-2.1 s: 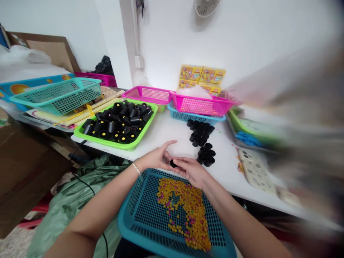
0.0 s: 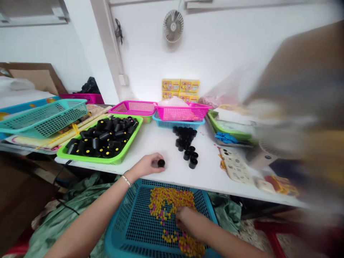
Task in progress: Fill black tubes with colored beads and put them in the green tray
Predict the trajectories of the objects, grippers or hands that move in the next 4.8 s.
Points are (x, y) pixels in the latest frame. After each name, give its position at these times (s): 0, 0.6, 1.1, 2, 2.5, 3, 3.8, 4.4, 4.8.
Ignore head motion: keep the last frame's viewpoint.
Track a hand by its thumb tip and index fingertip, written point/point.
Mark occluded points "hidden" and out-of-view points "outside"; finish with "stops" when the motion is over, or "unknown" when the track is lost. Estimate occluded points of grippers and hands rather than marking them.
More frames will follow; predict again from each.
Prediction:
black tube: (161, 163) (159, 170) (158, 170) (152, 167) hidden hidden hidden hidden hidden
black tube: (187, 156) (187, 156) (187, 156) (187, 156) (187, 156) (187, 157) (165, 168) (163, 169) (164, 171)
left hand: (165, 170)/(164, 162) (162, 180)/(163, 169) (162, 179)/(162, 170) (154, 172)/(155, 161) (104, 143)/(102, 130) (194, 172)/(195, 156) (164, 174)/(165, 155) stops

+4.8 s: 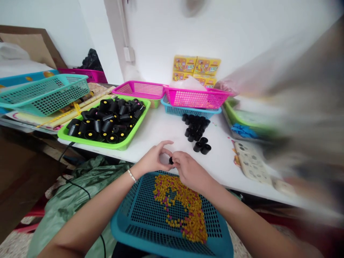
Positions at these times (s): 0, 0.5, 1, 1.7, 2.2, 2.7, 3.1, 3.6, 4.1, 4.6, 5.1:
black tube: (171, 161) (173, 161) (172, 160) (94, 109) hidden hidden hidden hidden hidden hidden hidden
bunch of black tubes: (198, 139) (198, 139) (198, 139) (198, 139) (198, 139) (196, 134) (189, 149) (189, 154) stops
black tube: hidden hidden hidden hidden hidden hidden (180, 154) (176, 160) (167, 158) (162, 158) (161, 158)
left hand: (174, 167)/(174, 143) (172, 168)/(173, 144) (172, 168)/(175, 148) (99, 113)/(100, 96) (140, 113)/(144, 107) (192, 119)/(194, 124) (188, 131)/(191, 140) (182, 167)/(173, 141) (171, 165)/(167, 143) (163, 167)/(166, 142) (161, 167)/(167, 145)
right hand: (180, 166)/(169, 159) (185, 160)/(177, 152) (179, 162)/(170, 160) (178, 163)/(174, 166) (200, 180)/(202, 168) (193, 145)/(208, 124) (190, 163)/(190, 138) (181, 198)/(174, 196) unknown

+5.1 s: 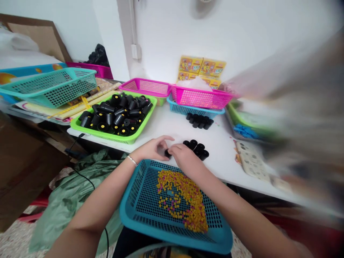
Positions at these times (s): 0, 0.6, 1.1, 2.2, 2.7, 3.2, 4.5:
black tube: (181, 150) (181, 150) (181, 150) (181, 150) (180, 150) (171, 150) (170, 158)
left hand: (168, 161)/(174, 141) (168, 161)/(173, 140) (168, 161)/(174, 140) (80, 98)/(82, 94) (186, 161)/(183, 138) (172, 158)/(175, 136) (168, 166)/(178, 140)
right hand: (173, 154)/(167, 155) (177, 161)/(165, 153) (175, 160)/(166, 153) (182, 209)/(171, 209) (182, 207)/(177, 209) (176, 206)/(173, 209) (169, 156)/(169, 157)

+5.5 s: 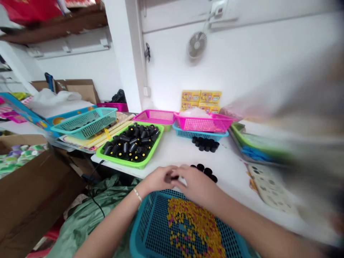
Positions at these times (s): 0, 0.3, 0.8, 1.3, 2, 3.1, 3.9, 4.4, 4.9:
black tube: (172, 177) (151, 121) hidden hidden hidden hidden hidden hidden hidden
black tube: (195, 178) (195, 178) (195, 178) (185, 178) (181, 181) (180, 180) (177, 180) hidden hidden
left hand: (174, 184)/(181, 169) (153, 127)/(156, 117) (187, 164)/(190, 153) (189, 186)/(189, 177) (183, 190)/(181, 182) (183, 188)/(184, 179) (180, 185)/(182, 176) (156, 125)/(157, 115) (197, 178)/(196, 169)
right hand: (175, 185)/(171, 183) (187, 250)/(182, 246) (196, 255)/(187, 254) (194, 243)/(191, 244) (186, 180)/(183, 185) (191, 189)/(180, 181) (191, 192)/(179, 184) (189, 247)/(184, 247) outside

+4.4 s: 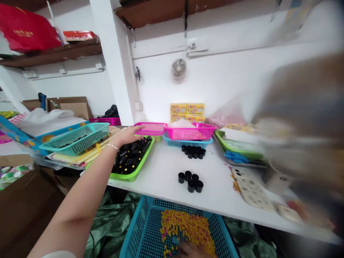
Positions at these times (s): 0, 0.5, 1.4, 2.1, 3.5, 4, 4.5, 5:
black tube: (181, 177) (181, 176) (167, 186) (167, 186) hidden hidden hidden hidden
black tube: (191, 186) (191, 186) (191, 186) (191, 186) (191, 186) (191, 186) (179, 185) (174, 188)
left hand: (145, 136)/(146, 127) (185, 184)/(185, 176) (169, 197)/(173, 174) (169, 197)/(172, 172) (138, 127)/(137, 119) (189, 193)/(191, 173) (181, 193)/(180, 184) (174, 195)/(174, 186)
right hand: outside outside (170, 183)/(168, 182) (166, 181)/(165, 180) unknown

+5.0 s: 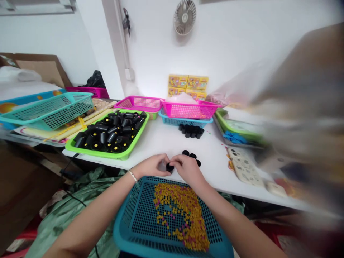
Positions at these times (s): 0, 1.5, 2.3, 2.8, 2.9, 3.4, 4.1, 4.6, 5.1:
blue mesh basket of beads: (172, 219) (172, 219) (172, 219) (175, 219) (173, 219) (181, 232) (179, 227) stops
black tube: (169, 167) (167, 167) (152, 186) (143, 198) (143, 205) (150, 218) (167, 163) stops
left hand: (170, 174)/(169, 165) (164, 171)/(171, 170) (173, 196)/(184, 195) (145, 202)/(148, 191) (143, 209)/(147, 197) (150, 224)/(154, 210) (171, 172)/(168, 163) stops
right hand: (174, 162)/(169, 163) (172, 173)/(170, 171) (178, 192)/(177, 188) (202, 220)/(196, 218) (210, 225)/(202, 221) (225, 241)/(215, 231) (173, 161)/(169, 165) (172, 165)/(164, 167) (172, 168)/(163, 165)

